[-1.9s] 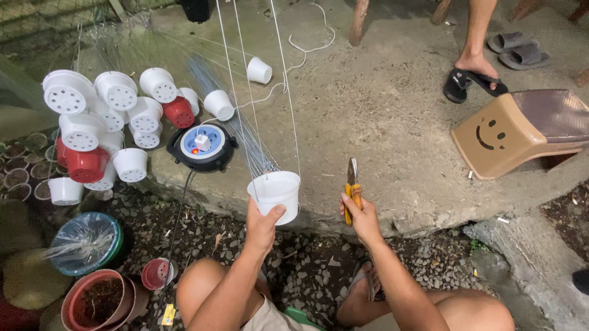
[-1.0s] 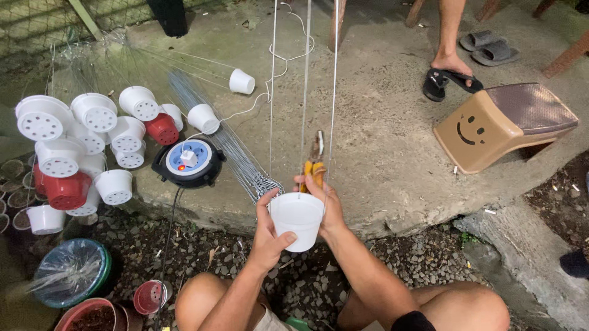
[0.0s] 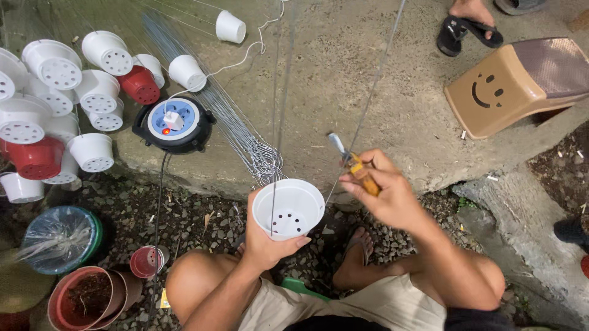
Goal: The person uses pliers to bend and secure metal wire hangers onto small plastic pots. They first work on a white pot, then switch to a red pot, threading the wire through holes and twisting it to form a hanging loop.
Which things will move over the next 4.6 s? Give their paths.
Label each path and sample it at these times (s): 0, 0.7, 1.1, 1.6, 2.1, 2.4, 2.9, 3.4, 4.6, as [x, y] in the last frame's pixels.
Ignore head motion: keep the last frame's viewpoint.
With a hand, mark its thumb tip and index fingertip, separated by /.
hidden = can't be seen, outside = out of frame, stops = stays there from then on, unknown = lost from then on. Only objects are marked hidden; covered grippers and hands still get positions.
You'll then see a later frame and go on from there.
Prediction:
white plastic pot with wire hanger: [288, 209] [303, 222] [310, 222] [316, 227] [316, 230] [316, 229] [321, 233] [323, 231] [328, 221]
yellow-handled pliers: [353, 164] [335, 172] [336, 169] [341, 176] [342, 179] [343, 179] [348, 182] [350, 180] [356, 171]
left hand: [306, 240]/[277, 189] [312, 260]/[294, 195] [318, 261]/[305, 197] [323, 267]/[312, 202] [321, 269]/[313, 205] [320, 270]/[315, 204] [322, 273]/[321, 208] [326, 271]/[323, 205] [335, 263]/[324, 194]
right hand: [347, 190]/[342, 177] [363, 177]/[349, 163] [365, 175]/[353, 155] [375, 175]/[367, 160] [371, 186]/[370, 167] [373, 180]/[372, 162] [380, 182]/[376, 163] [378, 185]/[380, 167] [381, 181]/[385, 162]

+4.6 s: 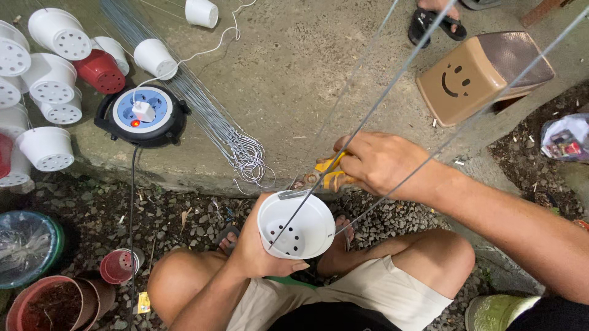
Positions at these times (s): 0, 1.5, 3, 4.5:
yellow-handled pliers: [322, 175] [326, 174] [332, 176] [335, 174]
right hand: [346, 184]/[350, 166] [362, 174]/[360, 154] [357, 182]/[365, 164] [373, 177]/[375, 157]

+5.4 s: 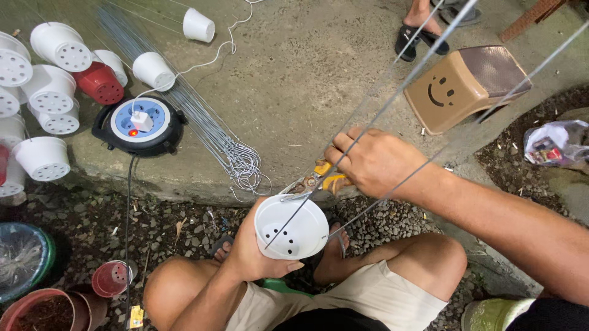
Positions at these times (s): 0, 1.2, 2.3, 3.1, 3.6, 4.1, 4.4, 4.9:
white plastic pot with wire hanger: [291, 226] [284, 217] [245, 179] [223, 177] [212, 176] [138, 166] [120, 119] [100, 104]
yellow-handled pliers: [319, 178] [306, 169] [332, 236] [323, 254] [313, 239] [304, 178] [315, 157] [291, 136]
left hand: [300, 266]/[289, 200] [295, 253]/[280, 194] [260, 188]/[234, 160] [241, 180]/[209, 159] [230, 177]/[194, 157] [180, 174]/[96, 157] [173, 130]/[99, 108] [148, 107]/[57, 91]
right hand: [336, 191]/[332, 156] [327, 176]/[324, 146] [334, 249]/[317, 228] [326, 271]/[309, 250] [319, 272]/[305, 244] [305, 207]/[296, 183] [313, 176]/[305, 158] [287, 151]/[286, 123]

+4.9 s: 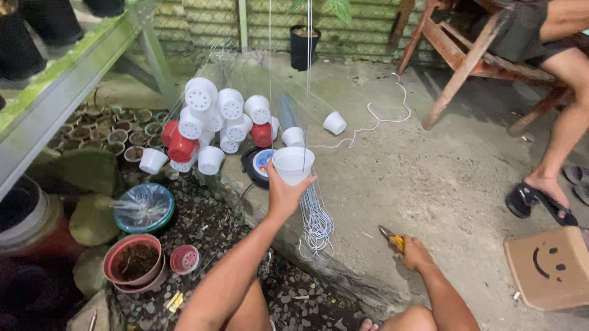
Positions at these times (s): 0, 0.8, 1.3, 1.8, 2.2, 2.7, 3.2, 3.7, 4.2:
white plastic pot with wire hanger: [293, 165] [307, 165] [321, 184] [333, 186] [324, 187] [299, 174] [277, 114] [262, 84] [264, 102]
yellow-handled pliers: [394, 239] [397, 254] stops
left hand: [315, 176]/[278, 151] [310, 198]/[277, 159] [306, 187]/[308, 175] [322, 203]/[306, 174] [331, 203]/[317, 174] [302, 171]/[291, 162] [282, 104]/[281, 109] [266, 70]/[270, 83] [255, 77]/[254, 86]
right hand: [386, 249]/[395, 227] [297, 188]/[325, 137] [313, 205]/[329, 157] [319, 205]/[347, 166] [318, 219]/[353, 174] [343, 285]/[340, 268] [346, 282]/[345, 273] [354, 276]/[353, 269] [353, 279]/[351, 269]

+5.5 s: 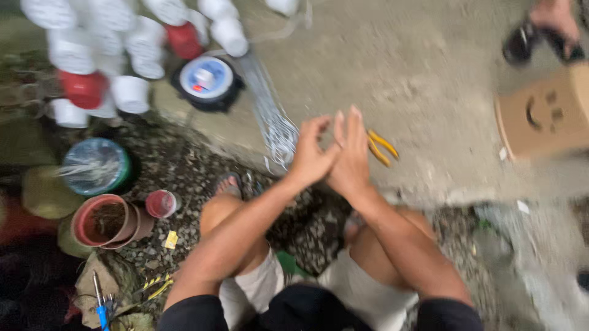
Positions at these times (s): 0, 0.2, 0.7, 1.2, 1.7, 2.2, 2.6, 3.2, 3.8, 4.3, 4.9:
metal wire hanger with hook: hidden hidden hidden hidden [284, 120] [282, 114] [300, 113] [490, 230] [386, 169] [297, 88] [314, 110]
left hand: [343, 140]/[335, 116] [342, 152]/[346, 134] [339, 161]/[351, 139] [280, 125]/[286, 108] [250, 163]/[244, 144] [262, 167]/[258, 147] [270, 165]/[265, 141] [452, 213]/[487, 210] [427, 110]/[476, 106] [287, 45]/[281, 1] [314, 93]/[333, 62]
right hand: [323, 149]/[340, 114] [336, 146]/[354, 117] [338, 155]/[359, 120] [355, 151]/[364, 142] [285, 157]/[297, 148] [289, 139]/[295, 141] [333, 151]/[341, 151] [564, 266]/[567, 252] [400, 213]/[398, 185] [309, 164]/[306, 150] [318, 183]/[326, 165]

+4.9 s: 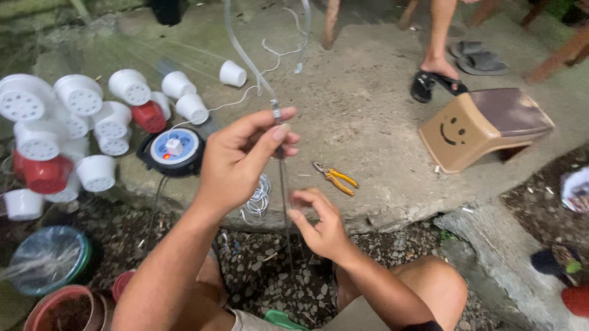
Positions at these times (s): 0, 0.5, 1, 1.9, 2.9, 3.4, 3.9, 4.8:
metal wire hanger with hook: [280, 147] [289, 158] [278, 165] [266, 157] [226, 162] [231, 175] [241, 177] [234, 176]
left hand: [278, 133]/[287, 112] [292, 154]/[297, 139] [282, 161]/[287, 147] [268, 143]/[274, 116] [222, 146]/[226, 125] [235, 167]/[227, 154] [243, 171]/[243, 158] [230, 167]/[234, 146]
right hand: [293, 213]/[296, 196] outside [517, 292]/[525, 208] [283, 201]/[282, 196] [265, 204]/[266, 201] [260, 217]/[269, 206] [253, 216]/[258, 212] [253, 223]/[255, 213]

